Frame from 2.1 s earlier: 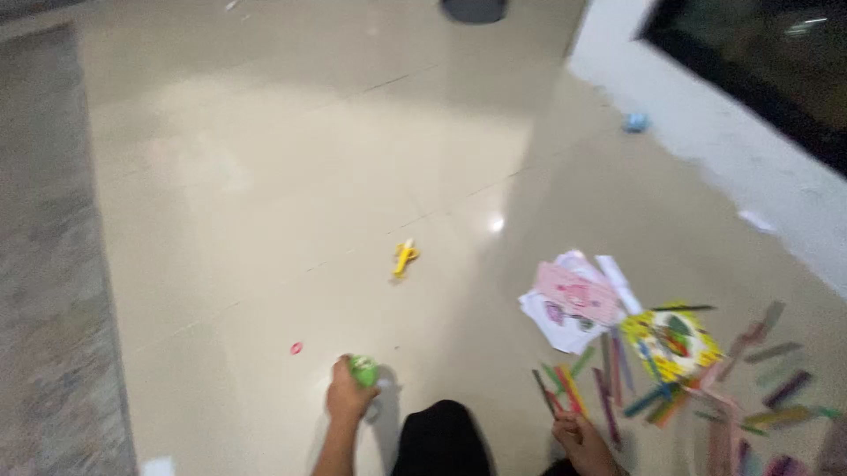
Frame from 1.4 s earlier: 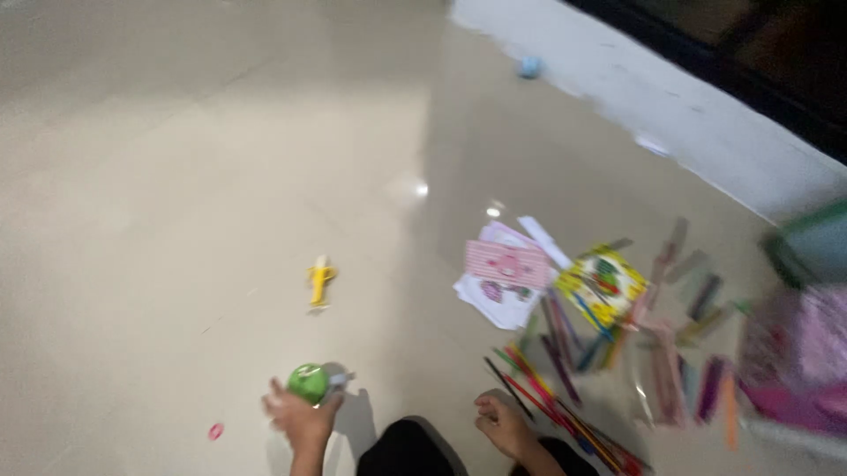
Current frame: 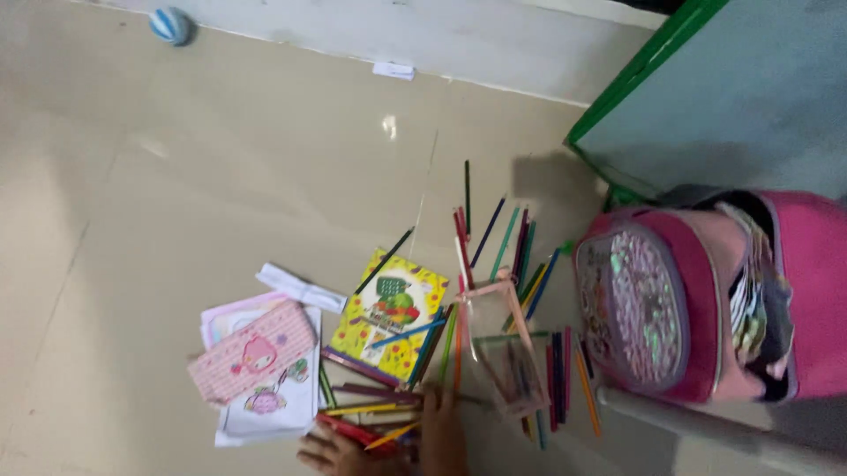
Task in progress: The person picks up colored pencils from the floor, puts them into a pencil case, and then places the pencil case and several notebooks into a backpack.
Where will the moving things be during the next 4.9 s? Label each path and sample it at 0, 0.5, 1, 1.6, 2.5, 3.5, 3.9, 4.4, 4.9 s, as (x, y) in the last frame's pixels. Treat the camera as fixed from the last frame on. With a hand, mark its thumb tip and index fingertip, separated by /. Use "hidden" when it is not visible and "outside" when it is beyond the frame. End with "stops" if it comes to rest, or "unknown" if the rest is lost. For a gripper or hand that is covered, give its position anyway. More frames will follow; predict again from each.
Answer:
clear pencil case with pink trim: (503, 348) (503, 348) (503, 348) (509, 322) (387, 343) (318, 410) (338, 410) (306, 431) (312, 433)
bunch of mostly red colored pencils: (360, 432) (367, 443) (375, 457) outside outside outside outside (366, 452) outside
bunch of brown and orange colored pencils: (394, 434) (403, 433) (414, 433) (424, 417) stops
left hand: (417, 451)/(365, 405) (459, 412)/(450, 383) (400, 450)/(340, 412) (377, 458)/(364, 427) (390, 381)/(362, 357) (330, 465)/(299, 462) (323, 463)/(289, 435) outside/(256, 441) outside/(262, 437)

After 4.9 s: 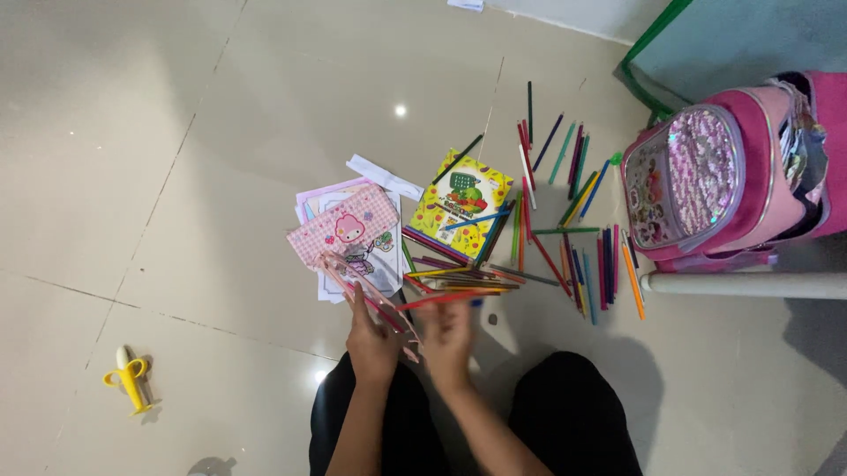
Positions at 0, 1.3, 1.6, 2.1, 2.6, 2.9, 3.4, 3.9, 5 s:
clear pencil case with pink trim: (376, 307) (378, 306) (381, 304) (381, 307) (380, 305) (368, 293) (380, 305) (379, 305) (357, 293)
small gray round piece: (492, 319) (492, 319) (492, 319) (492, 319) (445, 302) hidden hidden hidden hidden
left hand: (391, 326)/(353, 286) (381, 329)/(353, 284) (389, 327)/(359, 284) (387, 326)/(359, 285) (382, 328)/(357, 284) (380, 327)/(354, 285) (373, 328)/(349, 285) (375, 331)/(349, 286) (392, 318)/(337, 291)
right hand: (425, 307)/(431, 303) (472, 331)/(474, 317) (432, 327)/(443, 311) (436, 320)/(437, 312) (441, 308)/(444, 302) (391, 318)/(392, 313) (430, 294)/(437, 288) (421, 318)/(426, 312) (364, 297)/(362, 293)

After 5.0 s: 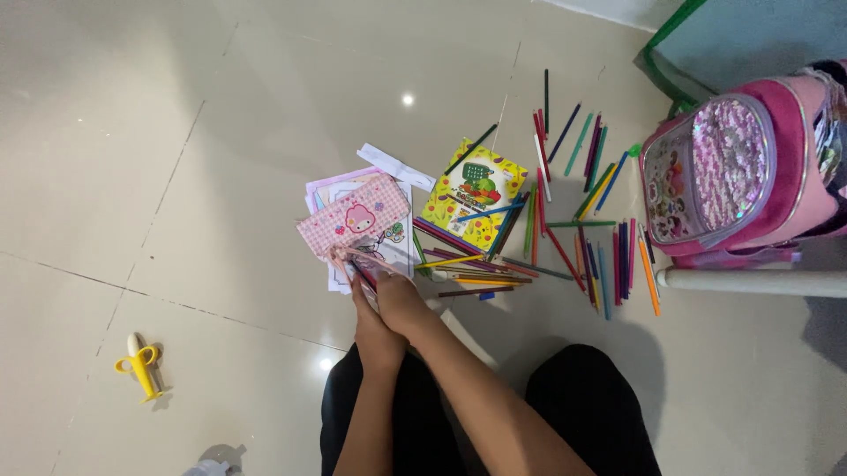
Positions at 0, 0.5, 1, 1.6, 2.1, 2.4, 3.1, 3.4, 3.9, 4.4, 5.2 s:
clear pencil case with pink trim: (371, 280) (386, 294) (384, 287) (377, 280) (392, 262) (400, 254) (406, 251) (394, 235) (410, 249) (419, 229) (411, 237)
yellow colored pencil: (449, 260) (445, 263) (394, 293) (387, 290) hidden hidden hidden hidden hidden hidden hidden
bunch of mauve colored pencils: (463, 262) (463, 262) (463, 262) (463, 262) (468, 269) (480, 267) (502, 211) (396, 237) hidden hidden hidden
bunch of brown and orange colored pencils: (487, 282) (487, 282) (487, 282) (487, 282) (487, 282) (487, 282) (487, 282) (487, 282) (487, 282) (505, 295) (502, 218)
left hand: (407, 305)/(351, 277) (391, 316)/(355, 277) (389, 312)/(356, 273) (387, 305)/(350, 271) (399, 285)/(355, 246) (412, 277)/(367, 234) (423, 270)/(372, 229) (428, 270)/(375, 228) (423, 267)/(380, 228) (418, 248)/(380, 206) (418, 257)/(375, 227)
right hand: (378, 284)/(375, 280) (461, 264)/(454, 254) (419, 315)/(419, 307) (417, 294)/(420, 294) (465, 282)/(465, 260) (475, 275)/(477, 260) (489, 219)/(491, 212) (402, 250)/(413, 246) (458, 244)/(460, 242) (486, 304)/(485, 282) (495, 232)/(499, 220)

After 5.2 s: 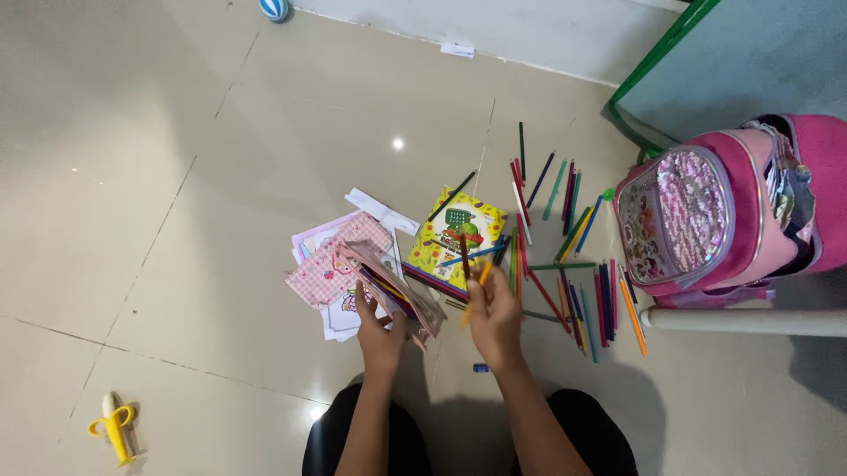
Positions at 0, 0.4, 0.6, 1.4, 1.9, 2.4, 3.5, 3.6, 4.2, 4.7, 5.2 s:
clear pencil case with pink trim: (390, 291) (374, 286) (377, 285) (371, 307) (366, 316) (357, 299) (373, 303) (374, 301) (376, 291) (382, 299) (413, 307)
bunch of brown and orange colored pencils: (472, 275) (364, 283) (370, 278) hidden hidden hidden hidden hidden hidden hidden hidden
small blue eraser: (480, 368) (480, 368) (480, 368) (458, 325) hidden hidden hidden hidden hidden hidden hidden
bunch of purple and magenta colored pencils: (435, 283) (435, 283) (435, 283) (435, 283) (435, 283) (435, 283) (418, 279) (418, 272) (372, 284) hidden hidden
pair of gray and salmon colored pencils: (540, 316) (540, 316) (540, 316) (540, 316) (540, 316) (540, 316) (540, 316) (540, 316) (540, 316) (540, 316) (503, 311)
left hand: (397, 311)/(355, 283) (386, 318)/(353, 294) (386, 329)/(355, 303) (366, 334)/(346, 312) (372, 341)/(343, 318) (371, 338)/(345, 314) (377, 333)/(357, 307) (376, 331)/(356, 304) (380, 329)/(361, 303) (384, 329)/(364, 303) (414, 333)/(395, 307)
right hand: (470, 285)/(473, 273) (387, 306)/(389, 292) (389, 310)/(391, 303) (452, 337)/(457, 328) (435, 302)/(430, 291) (379, 329)/(377, 311) (443, 300)/(445, 290) (441, 297)/(441, 293) (394, 314)/(397, 315) (468, 337)/(475, 328) (496, 325)/(500, 308)

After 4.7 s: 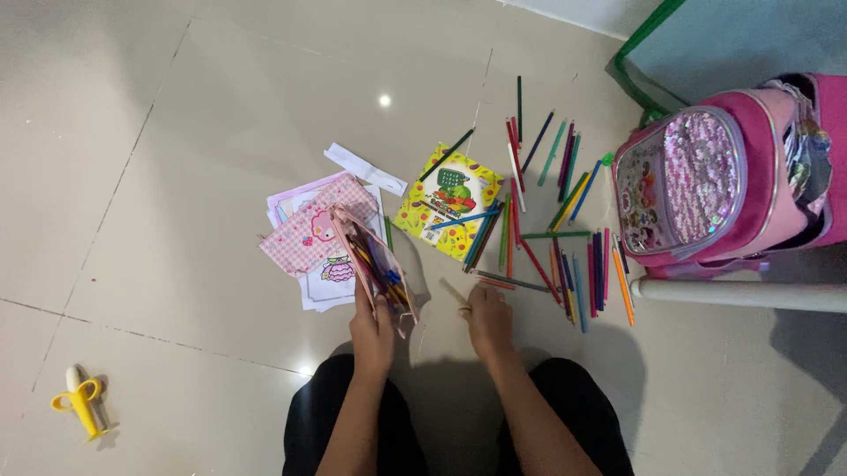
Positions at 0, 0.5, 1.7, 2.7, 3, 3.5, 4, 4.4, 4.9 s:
clear pencil case with pink trim: (376, 267) (409, 276) (422, 274) (417, 270) (417, 270) (407, 261) (405, 260) (418, 268) (417, 264)
bunch of blue and teal colored pencils: (482, 237) (482, 237) (485, 230) (483, 234) (497, 231) (411, 243) (400, 236) hidden hidden
bunch of lime, orange and red pencils: (508, 234) (508, 234) (508, 234) (508, 234) (508, 234) (508, 234) (508, 234) (514, 205) (506, 216)
left hand: (378, 298)/(357, 271) (410, 303)/(390, 275) (420, 306)/(411, 298) (416, 304)/(409, 294) (412, 302)/(403, 282) (405, 296)/(398, 271) stops
right hand: (466, 306)/(473, 297) (495, 294)/(500, 276) (473, 224)/(489, 231) (485, 243)/(493, 239) (490, 220)/(491, 219) (417, 255)/(422, 245) (399, 248)/(406, 233) (490, 217)/(499, 215) (501, 234)/(516, 230)

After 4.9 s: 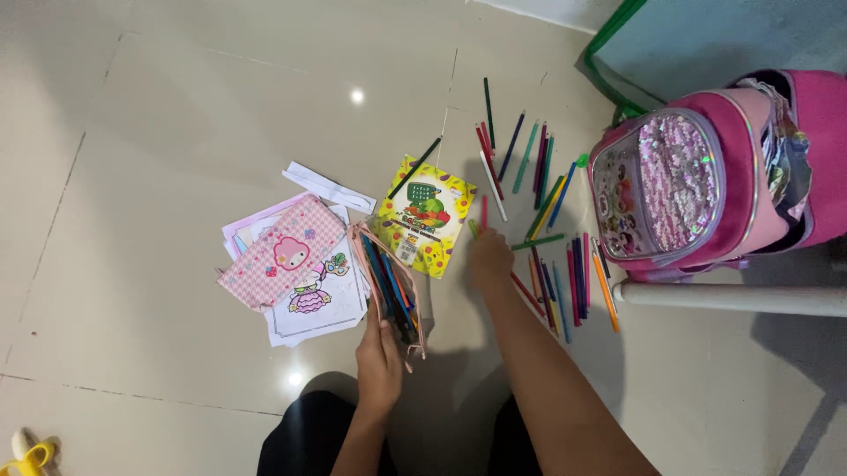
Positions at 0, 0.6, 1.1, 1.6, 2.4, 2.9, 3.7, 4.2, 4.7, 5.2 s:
clear pencil case with pink trim: (390, 291) (379, 287) (383, 287) (392, 280) (389, 282) (388, 284) (389, 279) (382, 270) (403, 274) (414, 285)
bunch of lime, orange and red pencils: (482, 227) (423, 250) (380, 271) (384, 269) hidden hidden hidden hidden hidden hidden
dark green colored pencil: (414, 168) (414, 168) (414, 168) (414, 168) (410, 150) (475, 119) hidden hidden hidden hidden
bunch of red, white and dark pencils: (487, 153) (487, 153) (487, 153) (487, 153) (487, 153) (484, 133) (418, 204) (368, 260) (394, 266) hidden
left hand: (384, 323)/(371, 293) (383, 321)/(370, 292) (375, 318)/(364, 291) (375, 315)/(362, 286) (377, 309)/(368, 284) (374, 312)/(367, 289) (384, 304)/(373, 280) stops
right hand: (478, 246)/(493, 241) (409, 264)/(409, 259) (381, 296)/(395, 278) (384, 300)/(393, 303) (430, 162)/(420, 148) (473, 144)/(490, 131) (404, 199)/(408, 196) (387, 284)/(395, 260) (399, 293)/(407, 272) (491, 277)/(501, 268)

